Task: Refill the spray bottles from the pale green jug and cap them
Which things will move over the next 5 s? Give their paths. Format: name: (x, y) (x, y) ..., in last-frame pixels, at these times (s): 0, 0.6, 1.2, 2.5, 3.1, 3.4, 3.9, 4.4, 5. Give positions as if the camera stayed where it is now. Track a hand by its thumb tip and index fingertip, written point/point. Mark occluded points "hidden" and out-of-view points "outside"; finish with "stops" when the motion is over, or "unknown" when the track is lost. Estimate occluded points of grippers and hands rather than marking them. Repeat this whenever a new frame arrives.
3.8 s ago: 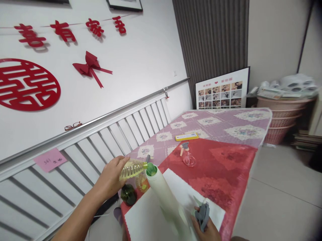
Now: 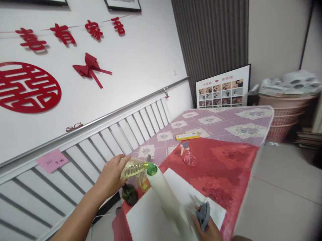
yellow ribbed spray bottle: (132, 169) (132, 168) (133, 168) (133, 166) (134, 165) (134, 165) (135, 164) (138, 163) (132, 165)
left hand: (123, 175)/(130, 156) (123, 175)/(130, 157) (124, 174)/(130, 156) (122, 172)/(131, 156) (122, 171)/(132, 155) (121, 171)/(133, 155) (121, 169)/(135, 153) (121, 165)/(139, 152) (122, 173)/(128, 156)

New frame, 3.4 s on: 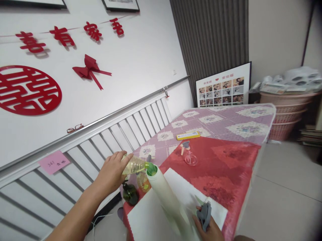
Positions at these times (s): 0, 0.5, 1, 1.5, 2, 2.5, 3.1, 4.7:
yellow ribbed spray bottle: (134, 165) (135, 165) (138, 163) (132, 165) (139, 210) (147, 224) stops
grey spray head with green trigger: (204, 215) (204, 215) (204, 214) (204, 213) (213, 209) (187, 189) (132, 195) (137, 208)
left hand: (121, 172)/(133, 155) (122, 169)/(135, 154) (121, 166)/(138, 153) (122, 174)/(128, 156) (143, 216)/(132, 206) (150, 233)/(139, 217) (150, 235)/(138, 217) (150, 231)/(140, 216)
right hand: (193, 215)/(196, 208) (194, 215)/(196, 208) (193, 214)/(196, 208) (193, 215)/(196, 207) (197, 205)/(202, 205) (172, 195)/(177, 186) (128, 204)/(129, 201) (134, 219)/(135, 212)

